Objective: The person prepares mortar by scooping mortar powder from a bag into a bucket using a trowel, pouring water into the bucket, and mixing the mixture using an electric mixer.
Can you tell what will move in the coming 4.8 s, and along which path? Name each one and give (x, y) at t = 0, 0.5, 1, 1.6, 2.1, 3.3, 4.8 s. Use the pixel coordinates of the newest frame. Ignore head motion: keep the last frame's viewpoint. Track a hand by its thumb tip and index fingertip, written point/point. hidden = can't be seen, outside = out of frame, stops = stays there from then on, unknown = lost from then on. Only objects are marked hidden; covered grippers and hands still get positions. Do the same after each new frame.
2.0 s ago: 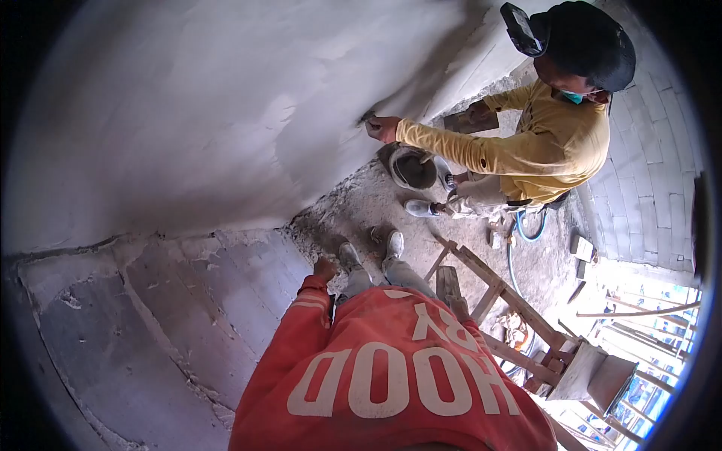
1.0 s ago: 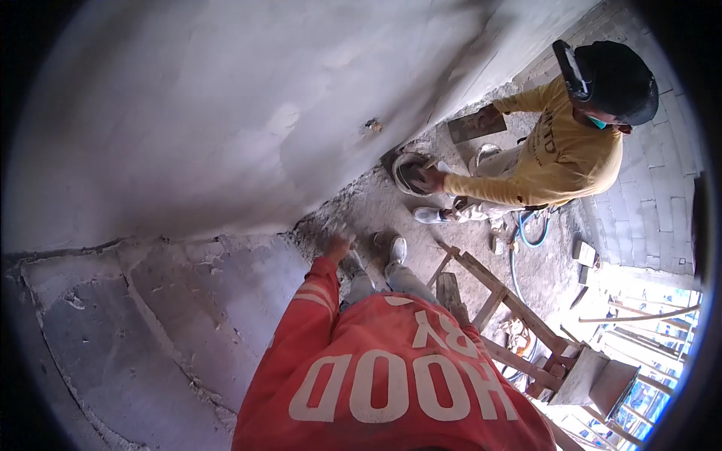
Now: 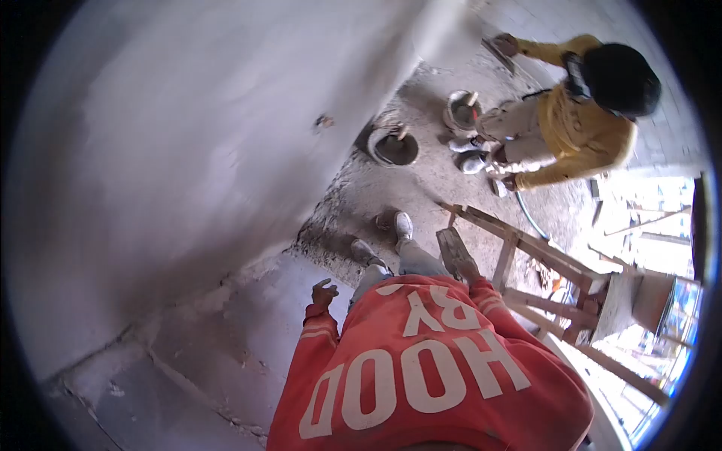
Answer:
rectangular plastering float: (455, 254) (460, 241) (483, 186) (475, 172) (451, 171) (421, 156) (429, 159)
pointed trowel with wooden handle: (400, 135) (400, 135) (400, 135) (400, 135) (401, 137) (391, 148) (377, 163)
left hand: (335, 288)/(331, 280) (338, 260)/(335, 251) (372, 214)/(364, 209) (407, 136)/(404, 132) (415, 132)/(417, 125) (400, 135)/(396, 134) (379, 157)/(375, 157)
right hand: (453, 265)/(453, 262) (459, 244)/(461, 250) (484, 185)/(487, 193) (477, 171)/(477, 176) (453, 174)/(451, 181) (414, 152)/(415, 153) (422, 159)/(425, 164)

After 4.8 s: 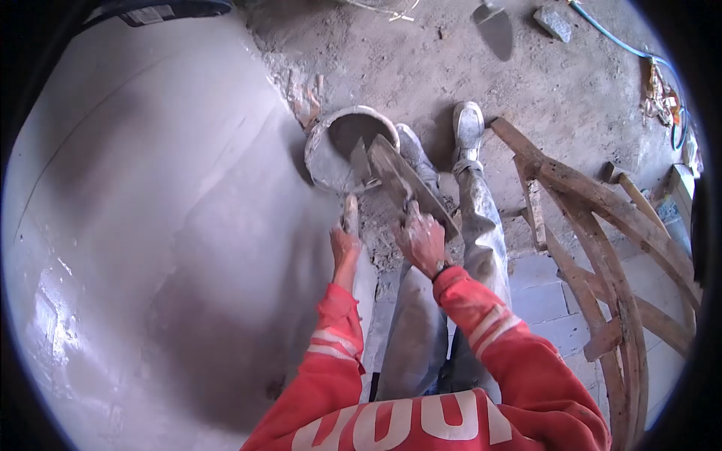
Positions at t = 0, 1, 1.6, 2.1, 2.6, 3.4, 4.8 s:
small mortar bucket with string handle: (351, 149) (349, 149) (366, 172) (527, 97) hidden hidden hidden
rectangular plastering float: (411, 188) (483, 168) (586, 224) hidden hidden hidden hidden
pointed trowel with wooden handle: (357, 186) (442, 193) (509, 178) hidden hidden hidden hidden
left hand: (347, 228)/(344, 227) (323, 184)/(318, 189) (348, 174)/(353, 184) outside/(517, 56) unknown
right hand: (399, 226)/(413, 211) (459, 217)/(465, 203) (541, 285)/(564, 247) unknown

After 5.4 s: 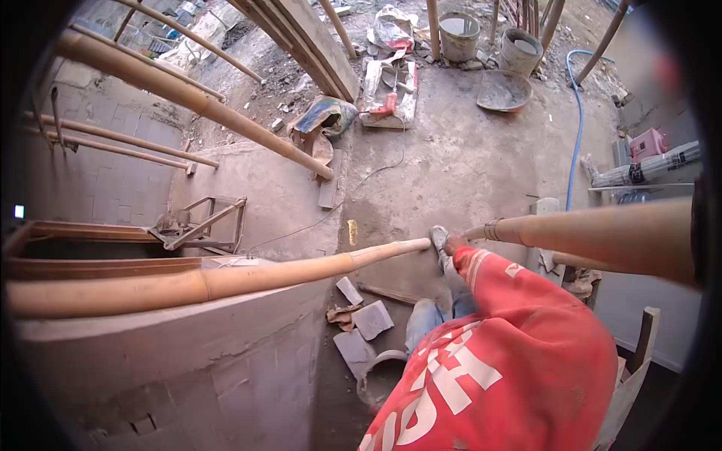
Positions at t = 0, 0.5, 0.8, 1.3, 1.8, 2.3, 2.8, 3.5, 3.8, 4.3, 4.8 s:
small mortar bucket with string handle: (381, 380) (384, 311) (384, 257) (383, 162) (429, 87) (470, 69) stops
shallow cement-stained plastic basin: (503, 91) (503, 91) (503, 91) (503, 91) (504, 95) (535, 117) stops
small white paint pail: hidden (524, 47) (524, 47) (524, 47) (524, 47) (524, 47) (524, 47) (519, 48) (520, 54) (522, 53) (520, 25)
left hand: (351, 388)/(357, 389) (346, 288)/(352, 288) (346, 223)/(352, 223) (379, 139)/(386, 138) (419, 69)/(422, 73) (468, 51)/(470, 54) (465, 50)/(465, 53) (458, 65)/(455, 66) (458, 65)/(454, 66) (481, 71)/(473, 72) (486, 84)/(477, 87)
right hand: (444, 243)/(448, 238) (466, 146)/(469, 149) (481, 150)/(485, 156) (519, 114)/(525, 122) (516, 90)/(519, 98) (549, 123)/(553, 125) (529, 46)/(531, 47) (522, 48)/(525, 48) (515, 52)/(515, 54) (520, 52)/(520, 51) (528, 23)/(529, 22)

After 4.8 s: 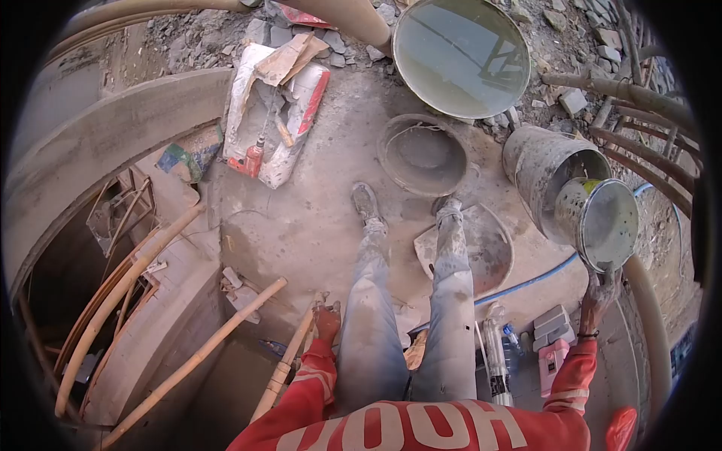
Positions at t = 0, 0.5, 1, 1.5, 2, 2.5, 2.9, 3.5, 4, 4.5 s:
small white paint pail: (598, 220) (473, 214) (438, 207) (443, 210) (514, 219) (583, 210) hidden hidden hidden hidden
left hand: (339, 305)/(325, 297) (316, 312)/(315, 307) (325, 323)/(323, 317) (336, 322)/(334, 317) (338, 327)/(334, 322) (319, 323)/(314, 324) (296, 319)/(294, 313) (216, 223)/(216, 223) (188, 176)/(191, 180) (180, 176)/(179, 177)
right hand: (595, 269)/(607, 261) (478, 252)/(496, 235) (433, 207)/(454, 189) (433, 194)/(450, 177) (532, 260)/(548, 243) (582, 240)/(597, 233) (468, 274)/(480, 280) (274, 159)/(281, 151) (269, 136)/(276, 127) (270, 138)/(283, 139)

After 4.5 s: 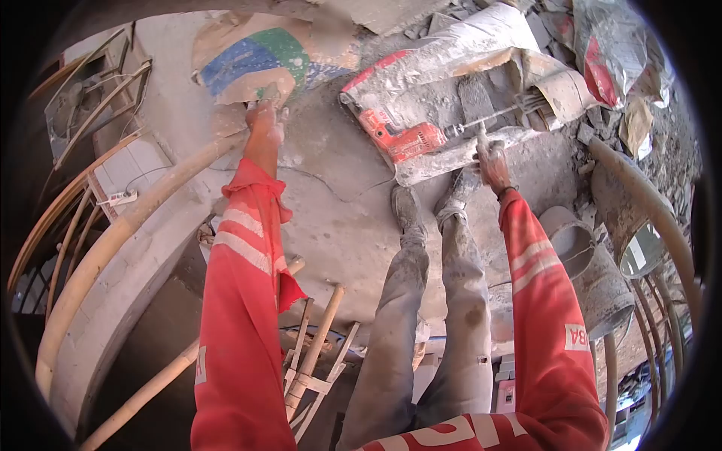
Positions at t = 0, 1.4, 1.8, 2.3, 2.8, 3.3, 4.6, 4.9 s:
small mortar bucket with string handle: (566, 240) (566, 240) (566, 240) (566, 240) (566, 240) (566, 240) (535, 239) (534, 241)
round-tipped trowel with wooden handle: (481, 124) hidden hidden (222, 115) (337, 209) (573, 308) (540, 333) (519, 300)
brown paper cement bag with blue and green print: (271, 62) (253, 38) (263, 40) (250, 52) (266, 53) stops
left hand: (273, 93)/(261, 93) (221, 101)/(218, 76) (224, 83)/(209, 48) (147, 72)/(164, 43) (217, 172)/(207, 157) (502, 282)/(505, 260) (547, 299)/(550, 288) (511, 231)/(512, 201)
right hand: (479, 145)/(480, 151) (272, 104)/(281, 86) (269, 115)/(278, 96) (224, 144)/(235, 125) (347, 264)/(357, 232) (550, 320)/(557, 311) (516, 347)/(517, 343) (491, 329)/(499, 325)

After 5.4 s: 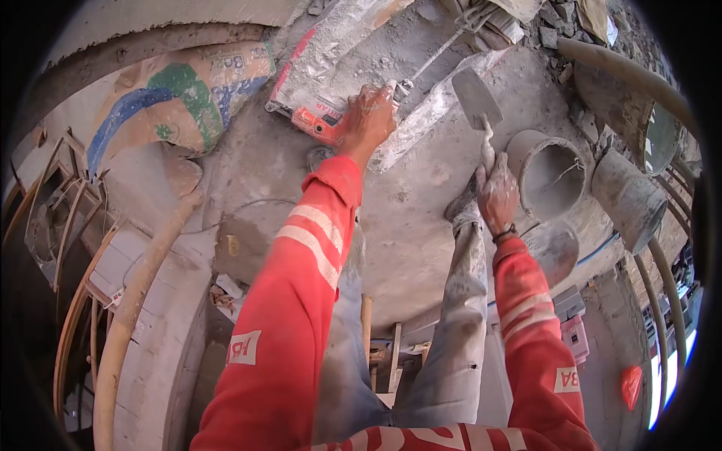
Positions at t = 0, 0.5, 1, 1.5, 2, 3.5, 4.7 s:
round-tipped trowel with wooden handle: (484, 124) (439, 90) (377, 128) (378, 103) (548, 219) (448, 34) (385, 84)
orange electric drill mixer: (352, 116) (299, 111) stops
left hand: (386, 113)/(384, 91) (320, 104)/(297, 78) (320, 97)/(288, 72) (302, 114)/(259, 93) (336, 257)/(302, 237) (344, 39)/(337, 34) (328, 27)/(322, 27)
right hand: (483, 168)/(498, 155) (439, 121)/(449, 100) (381, 150)/(384, 130) (388, 148)/(400, 122) (538, 272)/(552, 249) (454, 59)/(454, 51) (390, 110)/(395, 94)

